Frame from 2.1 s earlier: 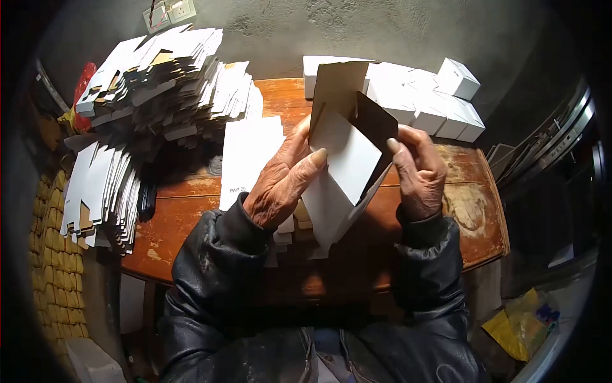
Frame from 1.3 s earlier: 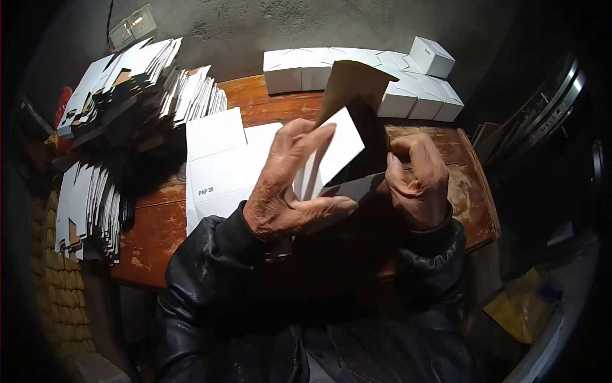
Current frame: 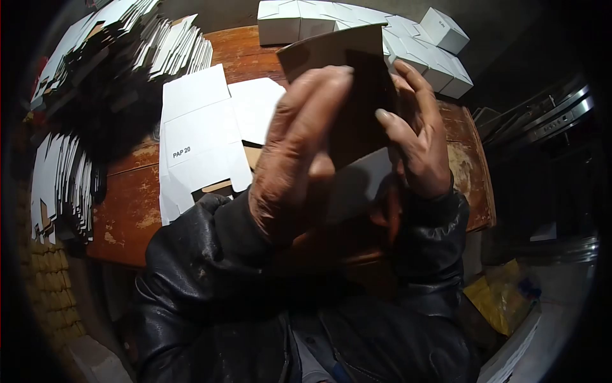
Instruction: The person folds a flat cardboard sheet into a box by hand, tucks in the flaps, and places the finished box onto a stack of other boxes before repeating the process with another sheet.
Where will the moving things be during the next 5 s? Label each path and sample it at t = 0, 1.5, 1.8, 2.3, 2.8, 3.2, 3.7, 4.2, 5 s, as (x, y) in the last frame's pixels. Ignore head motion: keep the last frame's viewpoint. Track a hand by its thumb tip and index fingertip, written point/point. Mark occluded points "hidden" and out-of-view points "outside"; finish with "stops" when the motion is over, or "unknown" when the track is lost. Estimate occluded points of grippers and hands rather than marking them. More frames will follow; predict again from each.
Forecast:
white cardboard box: (349, 144) (354, 162) (346, 163) (344, 165) (338, 169) (339, 171) (345, 168) (354, 169) (381, 188)
left hand: (326, 144)/(331, 74) (351, 151)/(310, 107) (334, 134)/(311, 95) (335, 152)/(321, 94) (334, 145)/(331, 114) (331, 150)/(344, 132) (327, 147)/(342, 135) (323, 138)/(337, 140) (355, 164)/(337, 116)
right hand: (384, 114)/(395, 67) (411, 111)/(393, 106) (392, 116)/(382, 109) (378, 127)/(377, 115) (360, 139)/(364, 125) (366, 152)/(367, 132) (384, 149)/(377, 128) (403, 175)/(376, 122) (410, 106)/(376, 139)

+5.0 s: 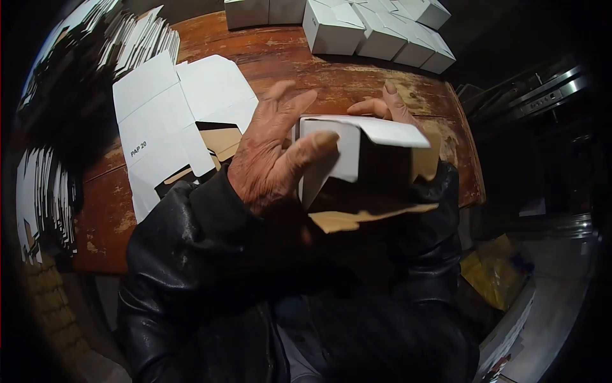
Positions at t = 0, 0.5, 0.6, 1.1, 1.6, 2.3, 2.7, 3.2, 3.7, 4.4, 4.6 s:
white cardboard box: (361, 168) (355, 152) (354, 152) (349, 151) (345, 153) (344, 158) (342, 144) (338, 140) stops
left hand: (330, 142)/(308, 92) (320, 132)/(301, 89) (321, 134)/(296, 83) (331, 157)/(309, 90) (317, 142)/(310, 89) (334, 163)/(308, 92) (302, 138)/(294, 77) (283, 132)/(273, 66) (294, 144)/(288, 75) (302, 141)/(313, 81) (293, 142)/(309, 81)
right hand: (389, 77)/(354, 116) (410, 90)/(398, 89) (454, 113)/(425, 104) (411, 193)/(394, 136) (387, 154)/(378, 131) (407, 180)/(390, 128) (385, 169)/(392, 122) (380, 139)/(398, 118) (374, 134)/(393, 94) (373, 131)/(374, 91) (374, 132)/(374, 86)

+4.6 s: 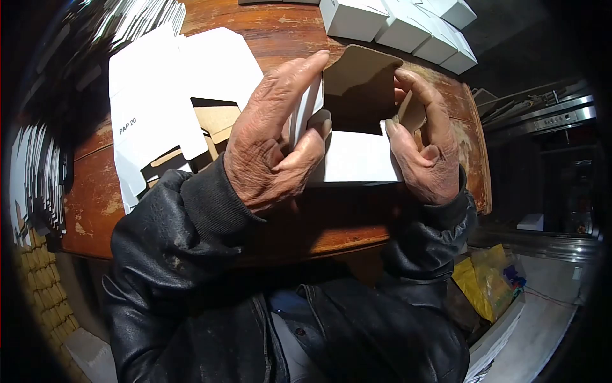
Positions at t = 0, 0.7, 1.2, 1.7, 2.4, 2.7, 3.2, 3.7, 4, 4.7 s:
white cardboard box: (358, 129) (357, 138) (351, 141) (346, 143) (341, 144) (344, 143) (335, 146) (346, 148) (389, 137) (409, 142)
left hand: (300, 130)/(328, 59) (333, 141)/(339, 79) (336, 144)/(345, 93) (334, 146)/(334, 99) (327, 142)/(320, 102) (325, 146)/(317, 97) (330, 140)/(344, 108) (331, 133)/(329, 121) (329, 135)/(332, 119) (338, 141)/(314, 71)
right hand: (395, 128)/(400, 75) (402, 118)/(419, 84) (383, 125)/(400, 84) (382, 126)/(394, 104) (375, 147)/(377, 109) (375, 144)/(377, 112) (368, 146)/(373, 122) (374, 139)/(376, 132) (379, 207)/(384, 135) (419, 200)/(428, 122)

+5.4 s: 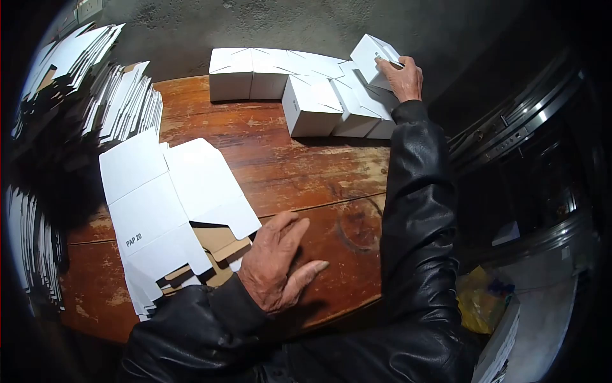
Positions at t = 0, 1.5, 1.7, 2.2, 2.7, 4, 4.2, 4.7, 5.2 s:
white cardboard box blank marked PAP 20: (172, 213) (172, 213) (172, 213) (172, 213) (147, 215) (177, 196) (211, 193) (294, 220) (272, 227)
left hand: (318, 268)/(305, 222) (318, 269)/(310, 231) (315, 269)/(307, 240) (313, 340)/(331, 331) (104, 263)/(104, 217) (147, 281)/(94, 208) (223, 320)/(142, 200) (319, 326)/(221, 197) (248, 242)/(240, 191)
right hand: (378, 61)/(401, 59) (370, 69)/(391, 60) (378, 61)/(394, 55) (226, 222)/(241, 181) (193, 239)/(210, 205) (245, 269)/(265, 160) (291, 285)/(315, 168) (340, 287)/(362, 247) (298, 322)/(305, 301)

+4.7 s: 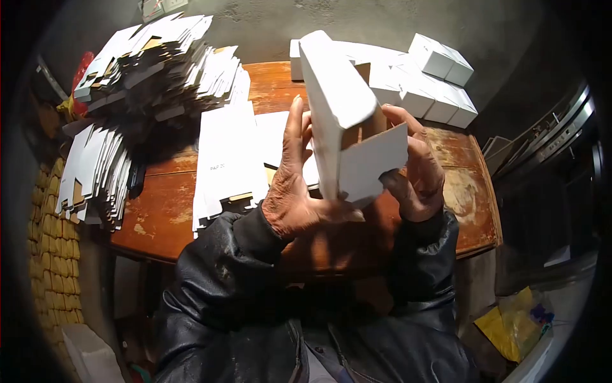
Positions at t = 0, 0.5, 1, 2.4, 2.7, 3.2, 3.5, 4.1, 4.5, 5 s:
white cardboard box blank marked PAP 20: (349, 139) (333, 149) (344, 165) (358, 184) (360, 186) (359, 185) (365, 182) (374, 182) (383, 192) (378, 180)
left hand: (356, 224)/(300, 108) (313, 149)/(312, 109) (319, 115)/(333, 111) (344, 157)/(347, 125) (359, 179)/(356, 145) (352, 169)/(356, 157) (355, 162)/(352, 142) (325, 124)/(338, 123) (342, 137)/(343, 135) (375, 171)/(350, 131)
right hand: (377, 181)/(389, 137) (339, 216)/(348, 193) (377, 155)/(380, 122) (390, 144)/(395, 126) (386, 148)/(390, 131) (380, 157)/(377, 148) (381, 148)/(376, 127) (419, 146)/(393, 129) (401, 140)/(395, 155) (409, 170)/(405, 132)

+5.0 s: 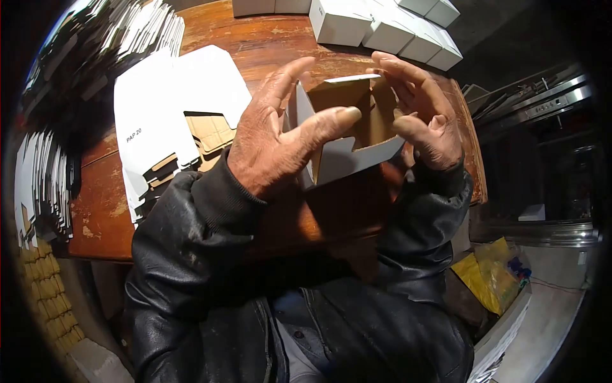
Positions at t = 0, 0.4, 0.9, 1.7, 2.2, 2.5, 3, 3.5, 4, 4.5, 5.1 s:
white cardboard box blank marked PAP 20: (349, 129) (351, 128) (351, 127) (347, 128) (343, 127) (341, 128) (344, 133) (343, 134) (343, 141) (342, 144) (343, 150)
left hand: (347, 121)/(306, 64) (320, 113)/(323, 67) (327, 123)/(329, 70) (331, 124)/(316, 70) (337, 125)/(320, 65) (334, 127)/(313, 69) (340, 132)/(331, 76) (323, 124)/(320, 83) (327, 126)/(330, 98) (305, 133)/(334, 101) (345, 151)/(340, 111)
right hand: (400, 120)/(389, 64) (388, 120)/(384, 101) (385, 120)/(386, 90) (381, 106)/(388, 83) (370, 111)/(369, 72) (369, 111)/(368, 72) (367, 113)/(360, 90) (375, 108)/(363, 88) (368, 115)/(361, 88) (363, 120)/(360, 104) (364, 155)/(355, 111)

